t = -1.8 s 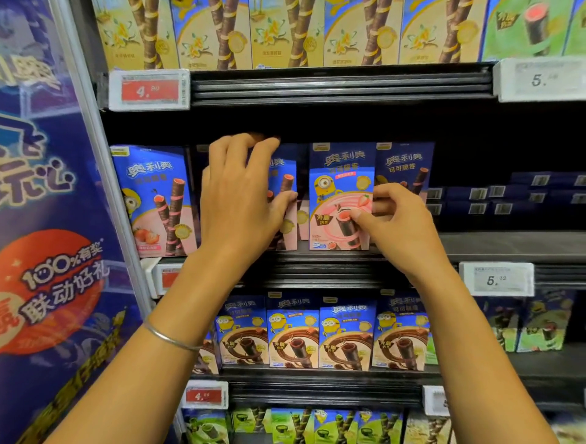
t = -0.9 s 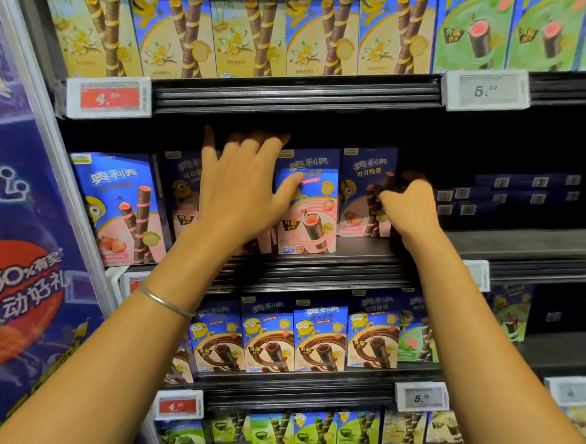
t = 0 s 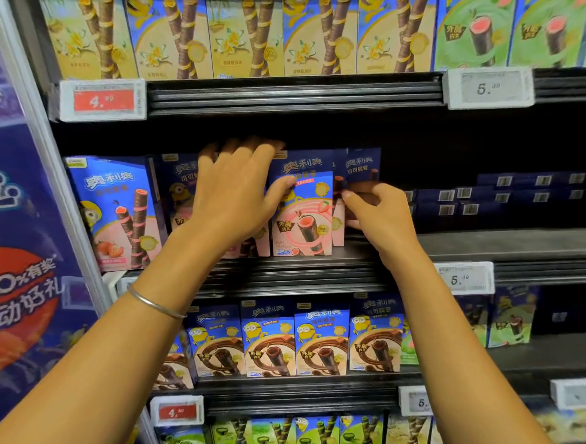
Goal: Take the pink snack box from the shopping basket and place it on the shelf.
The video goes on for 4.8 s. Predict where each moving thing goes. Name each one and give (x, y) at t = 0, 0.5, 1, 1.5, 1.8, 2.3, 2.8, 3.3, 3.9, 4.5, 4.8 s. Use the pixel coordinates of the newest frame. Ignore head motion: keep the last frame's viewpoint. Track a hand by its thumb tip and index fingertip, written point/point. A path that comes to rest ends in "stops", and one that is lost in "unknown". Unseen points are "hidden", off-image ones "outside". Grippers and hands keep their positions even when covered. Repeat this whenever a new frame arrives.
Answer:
pink and blue snack box with single wafer roll: (302, 203) (302, 203) (303, 203) (311, 203) (320, 202) (341, 201) (338, 200) (389, 197) (378, 196) stops
pink and blue snack box with two wafer sticks: (242, 206) (242, 205) (240, 205) (239, 205) (238, 205) (236, 206) (236, 204) (240, 204) (276, 202) stops
pink and blue snack box with two wafer sticks: (337, 197) (312, 200) stops
pink and blue snack box with two wafer sticks: (363, 183) (358, 188) (370, 192) (370, 193) (371, 193) (384, 181) (384, 181) hidden hidden hidden hidden
left hand: (292, 174)/(263, 164) (297, 175)/(265, 164) (309, 178)/(281, 150) (318, 177)/(289, 150) (327, 177)/(299, 149) (341, 157)/(302, 135) (250, 206)/(199, 175) (274, 226)/(200, 174) (313, 226)/(241, 168) (197, 195)/(143, 140) (151, 202)/(137, 156)
right hand: (346, 190)/(346, 190) (360, 181)/(366, 177) (387, 195)/(382, 184) (386, 194)/(382, 181) (398, 181)/(409, 173) (361, 200)/(368, 193) (354, 203)/(361, 193) (405, 204)/(410, 189) (393, 202)/(402, 187) (364, 187)/(397, 166) (289, 192)/(313, 156)

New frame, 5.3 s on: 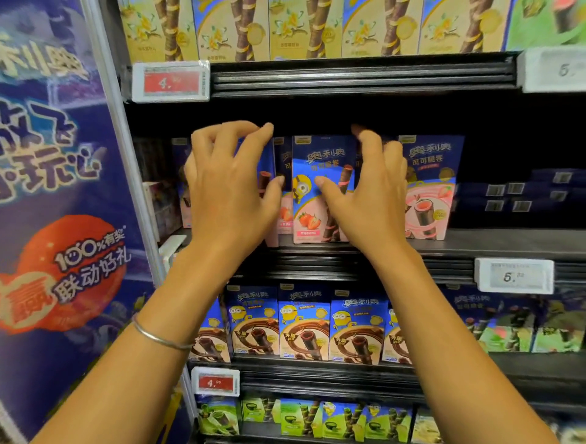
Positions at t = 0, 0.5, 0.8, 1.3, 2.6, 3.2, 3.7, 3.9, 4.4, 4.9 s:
pink and blue snack box with two wafer sticks: (323, 189) (323, 189) (322, 189) (340, 189) (355, 188) (352, 188) (352, 188) (352, 188) (352, 188) (342, 188)
pink and blue snack box with two wafer sticks: (245, 190) (259, 192) (257, 190) (255, 190) (263, 188) (263, 187) (265, 188) (267, 188) (273, 188) (282, 189)
left hand: (275, 177)/(261, 128) (293, 189)/(224, 130) (292, 184)/(235, 129) (288, 192)/(223, 143) (291, 210)/(234, 158) (289, 214)/(232, 162) (316, 216)/(245, 168) (321, 218)/(250, 165) (317, 218)/(252, 171) (309, 216)/(255, 173)
right hand: (321, 178)/(356, 133) (304, 181)/(352, 134) (296, 187)/(342, 135) (305, 194)/(367, 135) (341, 217)/(396, 158) (362, 220)/(384, 179) (420, 201)/(450, 173) (419, 198)/(448, 176) (428, 202)/(473, 164) (362, 214)/(376, 188)

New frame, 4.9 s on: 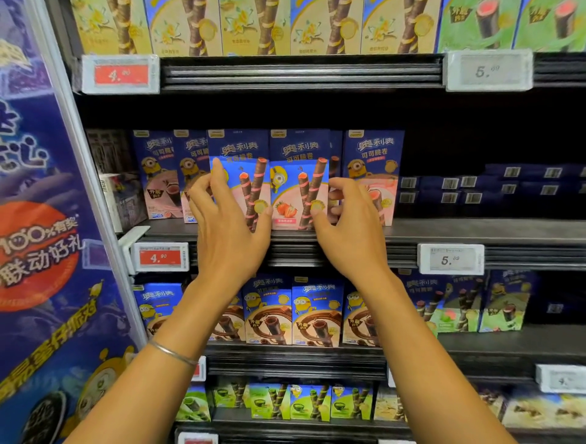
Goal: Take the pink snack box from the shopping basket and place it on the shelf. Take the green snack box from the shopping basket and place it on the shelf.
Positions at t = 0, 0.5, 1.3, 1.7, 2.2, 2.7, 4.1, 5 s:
left hand: (266, 206)/(213, 164) (278, 208)/(214, 161) (264, 201)/(212, 165) (262, 271)/(246, 239) outside outside outside outside
right hand: (315, 204)/(328, 179) (368, 195)/(402, 166) (374, 189)/(400, 160) (388, 244)/(381, 228) outside outside outside outside

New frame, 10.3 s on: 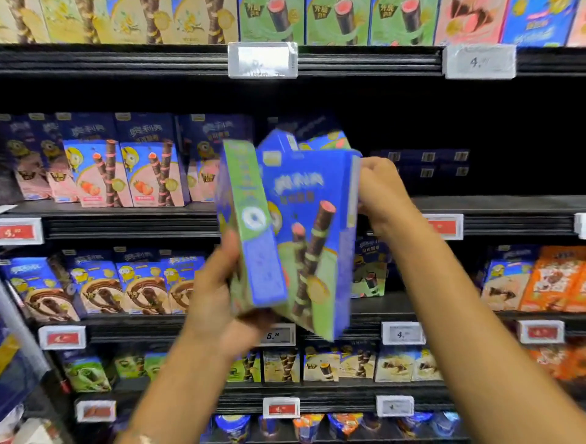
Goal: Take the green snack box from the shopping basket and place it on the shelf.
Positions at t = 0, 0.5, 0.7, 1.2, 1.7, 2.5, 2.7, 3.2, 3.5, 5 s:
green and blue snack box with single wafer roll: (322, 146) (354, 169) (353, 164) (352, 151) (329, 155) hidden hidden hidden hidden hidden
green and blue snack box with two wafer sticks: (309, 240) (445, 373) (389, 306) (295, 194) (264, 172) (312, 180) (344, 160) (337, 160) (327, 159) (329, 156)
green and blue snack box with two wafer sticks: (277, 145) hidden hidden hidden (159, 186) (164, 170) (263, 168) (281, 166) (287, 161) (281, 161)
green and blue snack box with single wafer roll: (249, 224) (353, 339) (315, 299) (242, 222) (209, 198) (224, 186) (231, 182) (241, 170) stops
left hand: (237, 262)/(282, 236) (397, 373)/(369, 311) unknown
right hand: (335, 171)/(340, 180) (363, 178)/(366, 184) unknown

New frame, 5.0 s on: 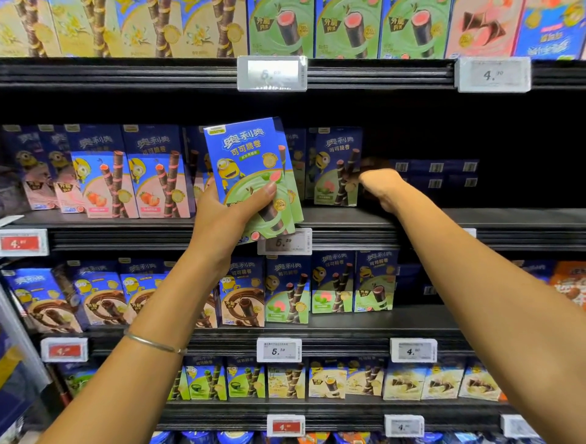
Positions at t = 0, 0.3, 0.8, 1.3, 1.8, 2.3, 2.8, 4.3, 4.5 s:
green and blue snack box with two wafer sticks: (337, 167) (340, 168) (371, 167) (383, 166) (369, 164) (372, 157) stops
green and blue snack box with two wafer sticks: (289, 174) (290, 174) (295, 176) (296, 168) (305, 171) (317, 171) (328, 168) (294, 167) hidden
green and blue snack box with single wafer roll: (249, 180) (250, 181) (256, 179) (257, 173) (268, 177) (276, 175) (248, 176) (247, 181) (280, 174)
left hand: (271, 185)/(258, 174) (272, 186)/(259, 177) (278, 186)/(264, 180) (278, 182)/(267, 177) (288, 185)/(280, 181) (295, 182)/(293, 180) (250, 175)/(247, 175) (246, 180)/(249, 176) (276, 174)/(278, 171)
right hand: (349, 175)/(352, 172) (347, 178)/(352, 173) (378, 176)/(381, 172) (391, 175)/(395, 168) (388, 175)/(391, 173) (328, 149)/(329, 156) (336, 164)/(353, 164) (324, 153)/(328, 157) (304, 163)/(303, 161)

